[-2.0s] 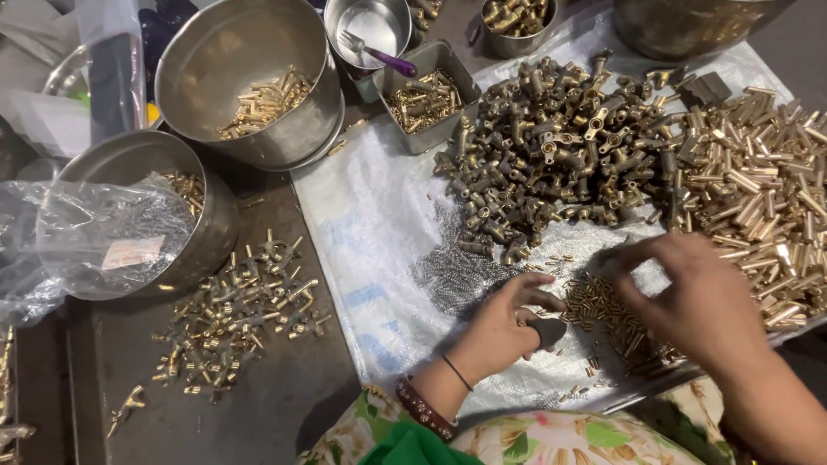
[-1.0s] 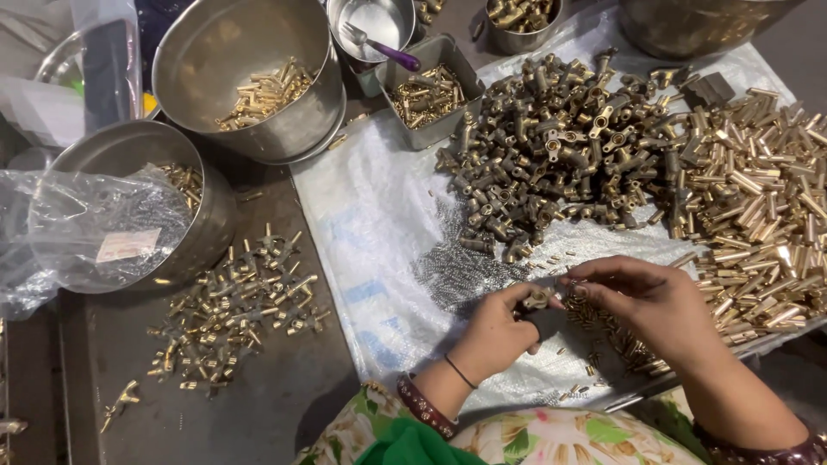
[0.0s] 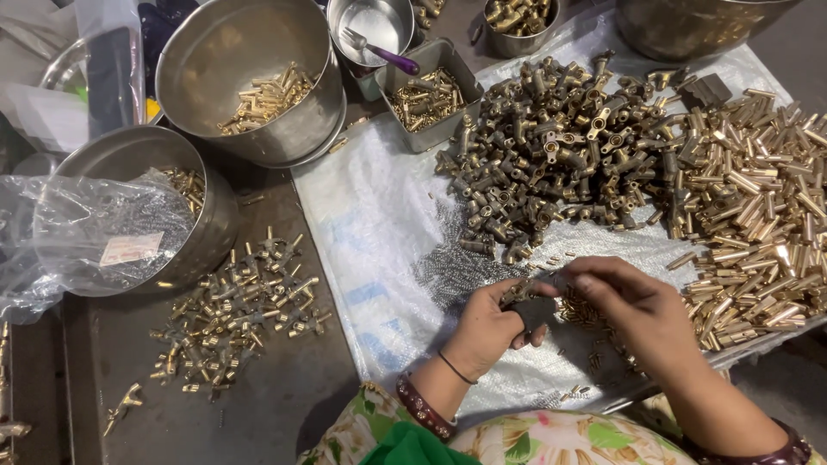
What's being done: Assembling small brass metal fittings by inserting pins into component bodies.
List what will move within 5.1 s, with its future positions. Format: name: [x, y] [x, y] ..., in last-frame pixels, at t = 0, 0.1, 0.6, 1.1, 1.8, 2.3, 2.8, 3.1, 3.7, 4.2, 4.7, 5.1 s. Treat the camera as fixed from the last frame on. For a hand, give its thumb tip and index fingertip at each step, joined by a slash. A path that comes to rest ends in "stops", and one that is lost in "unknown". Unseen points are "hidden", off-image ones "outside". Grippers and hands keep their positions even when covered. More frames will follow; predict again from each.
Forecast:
dark brass T-shaped fitting body: [519, 292] [520, 292] [526, 287] [525, 297] [525, 290] [525, 293] [541, 305] [541, 316] [540, 318] [543, 319] [524, 352] [520, 331]
left hand: [531, 316]/[553, 294] [532, 317]/[556, 290] [537, 319]/[550, 273] [535, 325]/[556, 290] [541, 311]/[552, 288] [544, 312]/[555, 298] [546, 324]/[555, 293] [540, 332]/[545, 295] [545, 344]/[567, 315] [537, 346]/[558, 318] [550, 339]/[559, 331] [530, 296]/[549, 317]
right hand: [587, 286]/[573, 271] [616, 264]/[584, 253] [571, 317]/[554, 291] [588, 290]/[582, 275] [575, 306]/[563, 289] [575, 307]/[562, 289] [575, 309]/[569, 283] [565, 323]/[566, 307] [659, 270]/[655, 248] [569, 309]/[561, 294] [568, 325]/[561, 306] [607, 301]/[592, 271]

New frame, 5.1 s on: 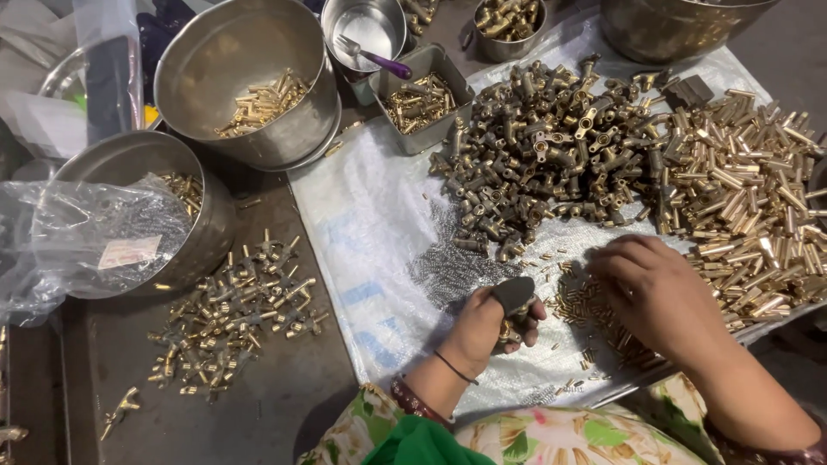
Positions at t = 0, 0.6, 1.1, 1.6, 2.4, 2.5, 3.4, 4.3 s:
dark brass T-shaped fitting body: [514, 328] [505, 331] [507, 334] [513, 342] [531, 349] [529, 350] hidden hidden
dark brass T-shaped fitting body: hidden [623, 254] [623, 254] [624, 256] [536, 307] [536, 305] [531, 317] [540, 317]
left hand: [524, 294]/[542, 313] [506, 281]/[525, 306] [505, 280]/[526, 299] [538, 307]/[549, 326] [539, 330]/[560, 312] [538, 333]/[561, 312] [544, 333]/[554, 316] [540, 338]/[549, 321]
right hand: [599, 296]/[582, 268] [553, 280]/[548, 263] [531, 326]/[526, 289] [617, 265]/[620, 246] [585, 338]/[588, 311] [580, 308]/[583, 287] [653, 224]/[644, 208] [561, 306]/[547, 296]

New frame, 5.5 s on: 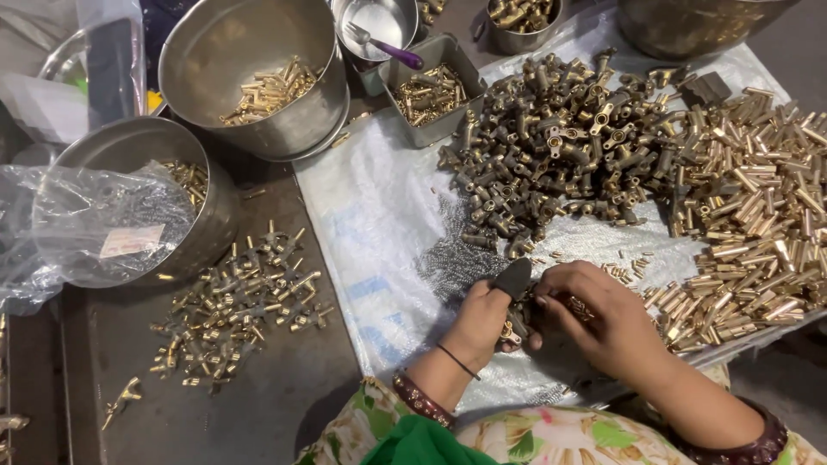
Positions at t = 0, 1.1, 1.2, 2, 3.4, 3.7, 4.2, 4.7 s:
left hand: [517, 271]/[533, 302] [315, 262]/[306, 241] [388, 290]/[381, 239] [515, 332]/[536, 310] [443, 281]/[453, 263] [425, 281]/[440, 265] [400, 298]/[417, 291] [495, 362]/[508, 359]
right hand: [551, 306]/[548, 291] [622, 243]/[624, 218] [616, 253]/[619, 233] [569, 326]/[551, 303] [564, 351]/[550, 311] [590, 330]/[578, 300] [583, 344]/[573, 319] [559, 296]/[545, 270]

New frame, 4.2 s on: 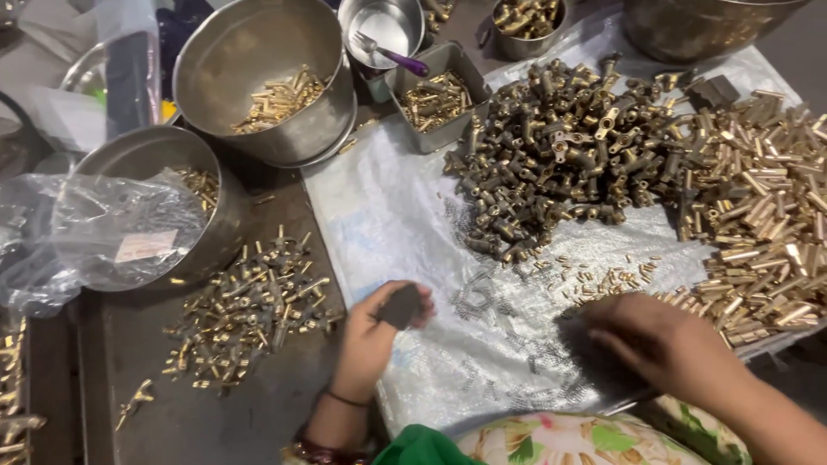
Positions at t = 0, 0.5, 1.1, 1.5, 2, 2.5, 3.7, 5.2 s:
dark brass T-shaped fitting body: hidden hidden [532, 303] [530, 304] [516, 330] [545, 301] [543, 304] [521, 327]
left hand: [407, 302]/[424, 294] [502, 365]/[515, 362] [533, 324]/[548, 292] [535, 324]/[546, 292] [524, 351]/[543, 336] [542, 329]/[567, 303] [543, 325]/[553, 306] [522, 284]/[536, 310]
right hand: [591, 348]/[580, 323] [567, 300]/[552, 274] [562, 307]/[556, 288] [572, 323]/[552, 298] [669, 236]/[703, 245] [623, 276]/[615, 261] [560, 289]/[551, 278] [553, 321]/[551, 301]

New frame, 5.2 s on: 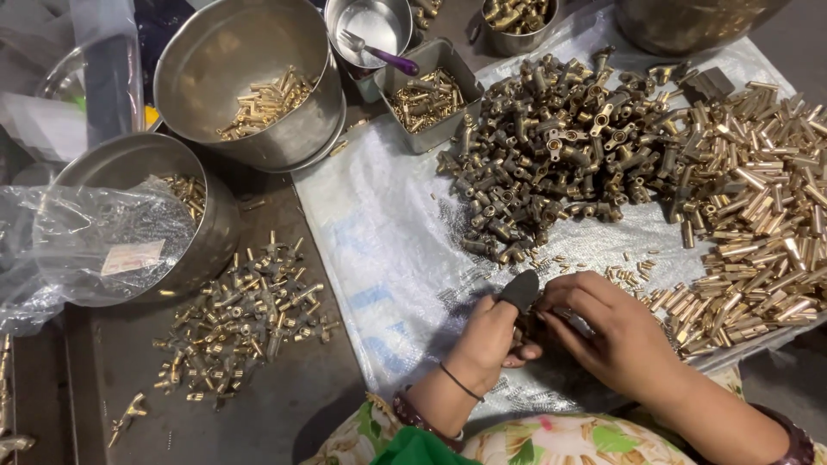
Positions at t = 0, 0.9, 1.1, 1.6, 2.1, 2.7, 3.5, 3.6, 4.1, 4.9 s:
dark brass T-shaped fitting body: [519, 331] [473, 300] hidden hidden hidden hidden hidden hidden hidden hidden
dark brass T-shaped fitting body: hidden hidden hidden hidden hidden [630, 255] [524, 296] [528, 296] [560, 340] [529, 301]
left hand: [520, 287]/[534, 312] [464, 263]/[478, 277] [481, 274]/[494, 279] [513, 320]/[541, 309] [537, 321]/[562, 307] [553, 320]/[559, 287] [548, 316]/[555, 302] [552, 315]/[558, 299] [565, 360]/[586, 347] [550, 315]/[555, 306]
right hand: [552, 325]/[549, 305] [507, 418]/[487, 403] [537, 387]/[524, 375] [646, 235]/[653, 203] [670, 239]/[667, 217] [622, 279]/[621, 247] [625, 270]/[624, 251] [634, 270]/[628, 247] [560, 276]/[549, 260] [574, 321]/[563, 294]

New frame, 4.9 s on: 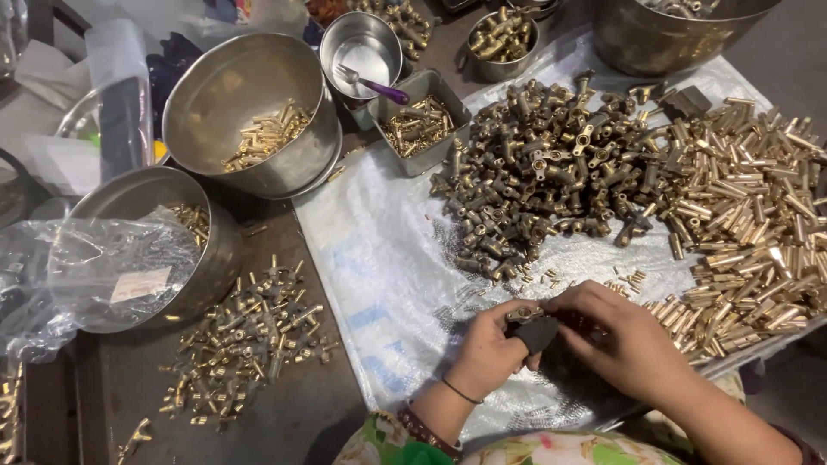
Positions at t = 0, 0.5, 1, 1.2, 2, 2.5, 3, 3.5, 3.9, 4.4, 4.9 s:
dark brass T-shaped fitting body: [523, 315] [524, 317] [532, 316] [529, 315] [541, 331] [536, 342] [532, 329] [526, 314] [527, 316] [529, 316] [539, 317]
left hand: [544, 328]/[549, 320] [536, 340]/[553, 317] [544, 337]/[551, 319] [544, 338]/[548, 321] [543, 349]/[550, 319] [544, 353]/[555, 326] [540, 346]/[551, 316] [545, 332]/[558, 311] [536, 339]/[557, 314] [536, 343]/[561, 316] [533, 346]/[547, 314]
right hand: [565, 334]/[553, 308] [565, 333]/[560, 309] [578, 321]/[566, 294] [574, 326]/[560, 307] [574, 348]/[558, 318] [582, 348]/[561, 317] [571, 339]/[540, 308] [703, 253]/[695, 209] [674, 249]/[691, 237] [651, 253]/[666, 240] [568, 301]/[556, 288]

